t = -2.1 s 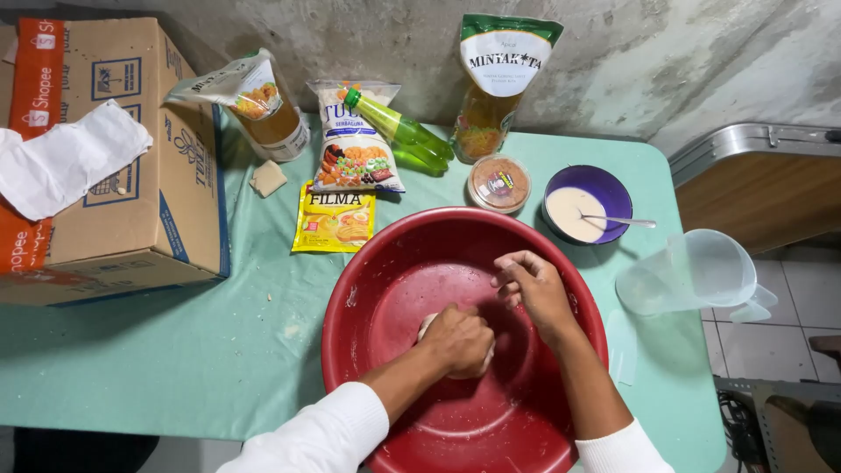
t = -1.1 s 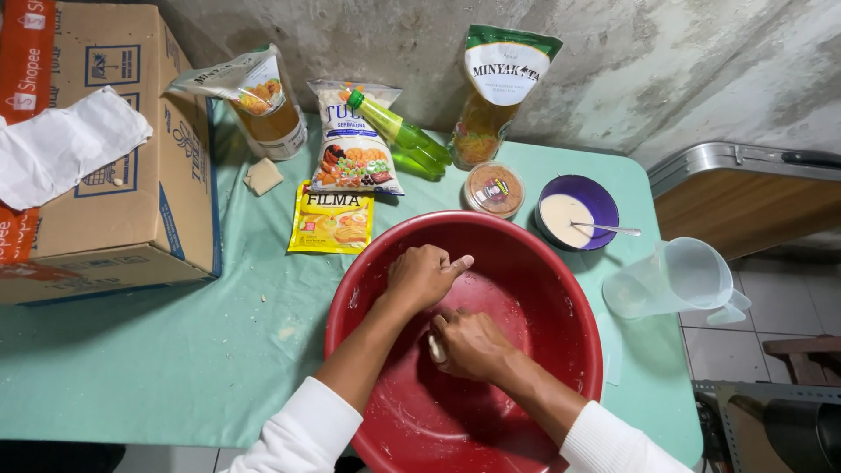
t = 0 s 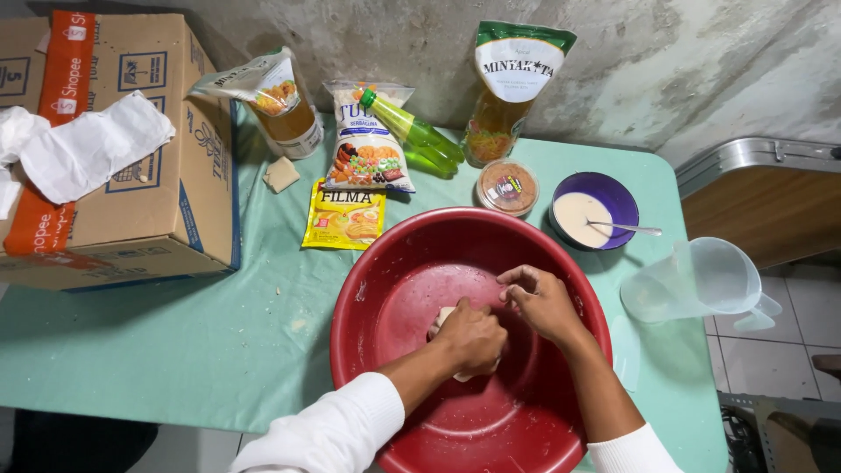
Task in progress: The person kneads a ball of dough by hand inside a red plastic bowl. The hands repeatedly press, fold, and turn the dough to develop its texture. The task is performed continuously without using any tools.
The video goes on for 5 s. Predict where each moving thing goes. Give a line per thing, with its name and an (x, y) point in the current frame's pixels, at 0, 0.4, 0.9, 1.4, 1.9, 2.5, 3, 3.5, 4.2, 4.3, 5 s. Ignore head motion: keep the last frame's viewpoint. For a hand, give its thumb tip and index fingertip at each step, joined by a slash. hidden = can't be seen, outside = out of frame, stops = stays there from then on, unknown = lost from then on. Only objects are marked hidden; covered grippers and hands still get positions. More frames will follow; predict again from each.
ball of pale dough: (460, 339) (479, 313) (427, 349) (446, 316) (477, 366) (471, 317) (437, 353) (437, 328) (471, 363) (475, 361) (467, 322)
left hand: (491, 355)/(490, 347) (486, 278)/(482, 273) (463, 254)/(465, 253) (467, 251)/(464, 261) (490, 377)/(485, 355) (496, 312)/(481, 292) (448, 258)/(468, 252) (464, 266)/(465, 267) (485, 377)/(480, 357) (487, 369)/(479, 356) (464, 335)/(466, 290)
right hand: (513, 291)/(499, 281) (469, 287)/(483, 265) (414, 366)/(419, 338) (432, 292)/(435, 276) (510, 272)/(504, 268) (494, 270)/(495, 287) (423, 385)/(430, 336) (420, 323)/(435, 323) (509, 301)/(491, 290) (511, 301)/(493, 288) (465, 284)/(462, 301)

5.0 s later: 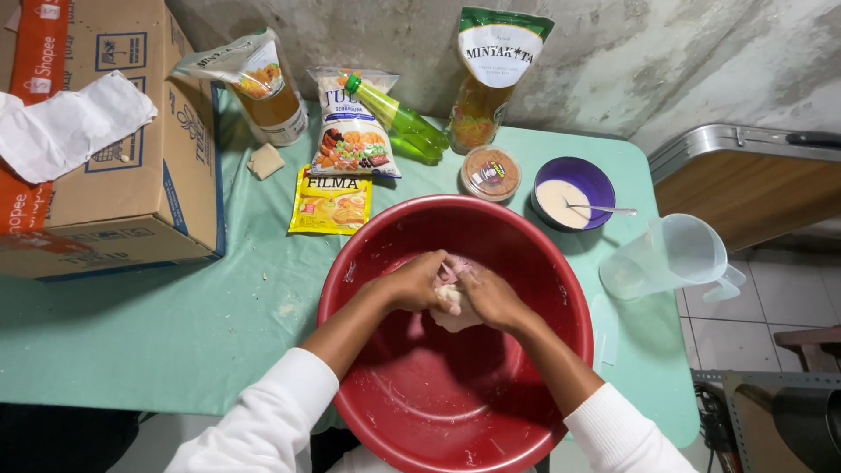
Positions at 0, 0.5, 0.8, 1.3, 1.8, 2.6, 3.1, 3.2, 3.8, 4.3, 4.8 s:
ball of pale dough: (455, 301) (442, 304) (444, 305) (453, 307) (441, 307) (436, 307) (439, 309) stops
left hand: (452, 313)/(453, 271) (434, 329)/(434, 298) (435, 325)/(430, 289) (451, 324)/(446, 293) (434, 325)/(424, 280) (434, 327)/(435, 298) (432, 337)/(426, 289) (437, 341)/(428, 293) (436, 335)/(435, 299) (441, 349)/(430, 304) (433, 334)/(431, 296)
right hand: (453, 262)/(450, 281) (440, 276)/(453, 285) (440, 269)/(455, 277) (457, 276)/(465, 291) (439, 272)/(454, 290) (448, 284)/(458, 306) (443, 283)/(460, 298) (444, 282)/(458, 291) (449, 287)/(464, 290) (449, 279)/(465, 295) (441, 288)/(459, 289)

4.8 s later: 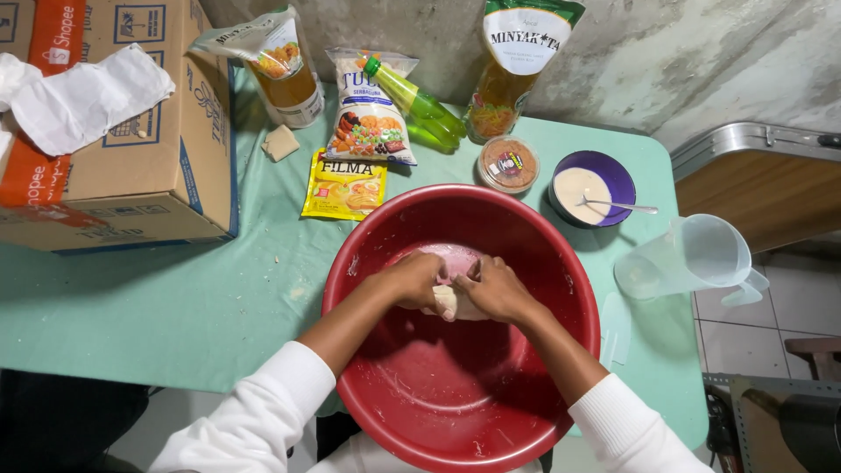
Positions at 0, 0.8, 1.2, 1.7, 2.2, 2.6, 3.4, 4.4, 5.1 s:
ball of pale dough: (455, 300) (453, 305) (451, 298) (453, 299) (463, 288) (452, 302) (475, 308) (458, 297) (454, 324)
left hand: (444, 322)/(443, 284) (450, 332)/(439, 279) (444, 326)/(447, 287) (438, 297)/(440, 284) (441, 307)/(447, 270) (445, 329)/(443, 284) (447, 304)/(457, 283) (447, 250)/(441, 252) (482, 337)/(472, 336)
right hand: (454, 277)/(472, 279) (463, 274)/(472, 280) (457, 273)/(473, 277) (450, 266)/(468, 286) (468, 275)/(475, 278) (452, 277)/(468, 283) (473, 295)/(482, 294) (448, 257)/(461, 275) (512, 221)/(503, 237)

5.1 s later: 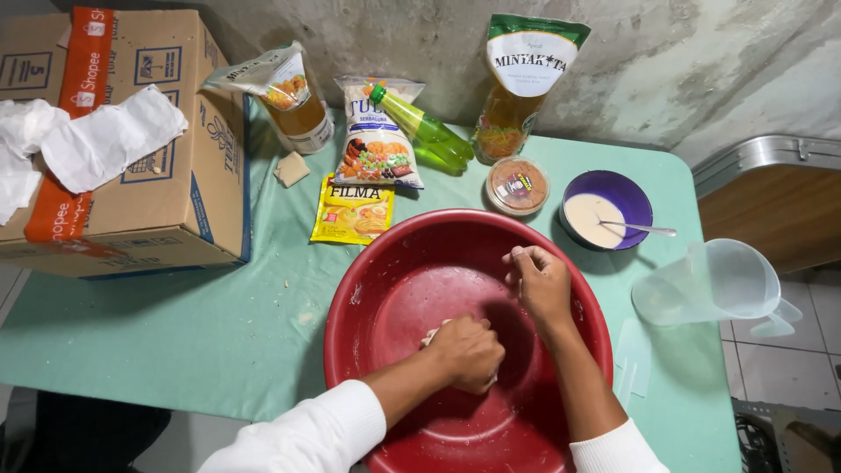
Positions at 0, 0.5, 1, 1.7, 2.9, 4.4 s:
ball of pale dough: (459, 352) (464, 316) (425, 349) (440, 328) (479, 323) (463, 334)
left hand: (488, 367)/(477, 365) (485, 269)/(475, 287) (462, 257)/(459, 261) (465, 259)/(466, 272) (479, 257)/(487, 290) (503, 366)/(489, 352)
right hand: (517, 248)/(507, 264) (494, 270)/(493, 274) (407, 371)/(422, 330) (426, 309)/(424, 302) (467, 305)/(489, 299) (491, 259)/(488, 269)

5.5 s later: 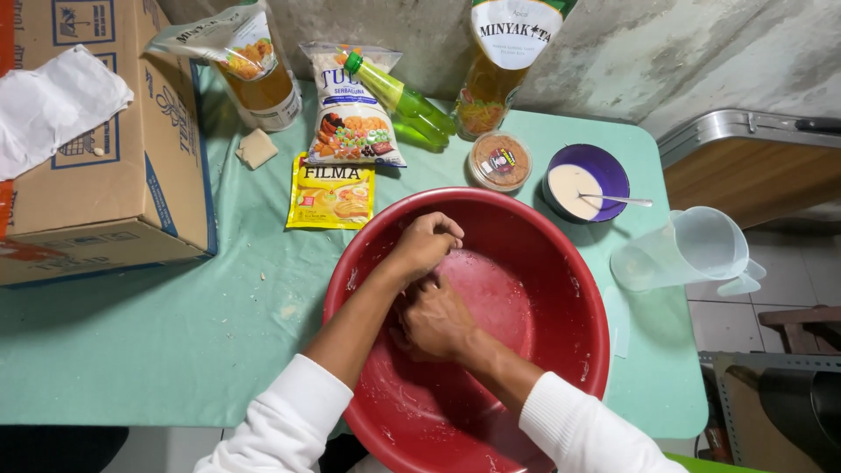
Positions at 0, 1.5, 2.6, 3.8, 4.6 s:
ball of pale dough: (420, 328) (486, 301) (449, 293) (471, 320) (442, 323)
left hand: (454, 249)/(461, 241) (500, 284)/(490, 241) (487, 283)/(453, 240) (473, 269)/(483, 270) (484, 254)/(475, 243)
right hand: (405, 329)/(410, 313) (499, 260)/(495, 262) (478, 242)/(456, 247) (466, 292)/(462, 274) (426, 333)/(433, 331)

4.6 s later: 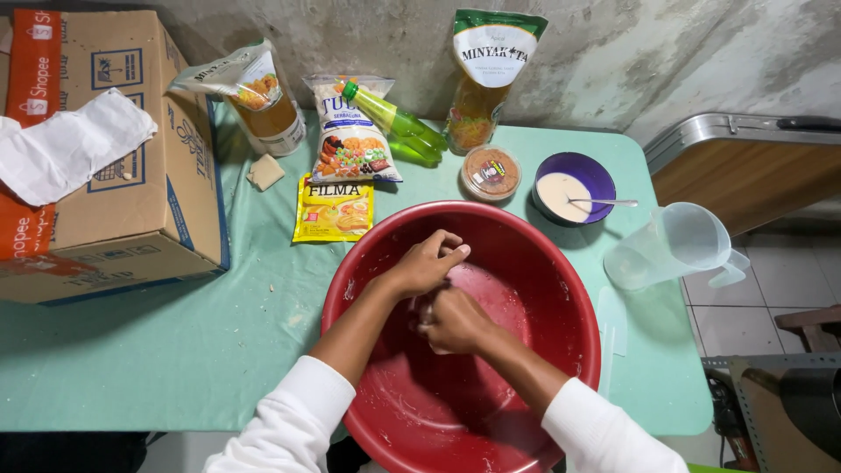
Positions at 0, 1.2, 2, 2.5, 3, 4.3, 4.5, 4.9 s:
ball of pale dough: (435, 322) (473, 296) (428, 312) (460, 316) (468, 328) (445, 318) (441, 306) (468, 344)
left hand: (468, 251)/(461, 244) (467, 266)/(482, 263) (443, 245)/(443, 239) (491, 338)/(489, 312) (509, 339)/(502, 338) (470, 243)/(469, 245) (482, 246)/(475, 248) (501, 365)/(491, 345)
right hand: (420, 331)/(426, 330) (468, 252)/(466, 249) (415, 301)/(421, 298) (523, 242)/(509, 238) (506, 250)/(500, 245) (426, 299)/(445, 295) (432, 306)/(433, 282) (525, 274)/(504, 265)

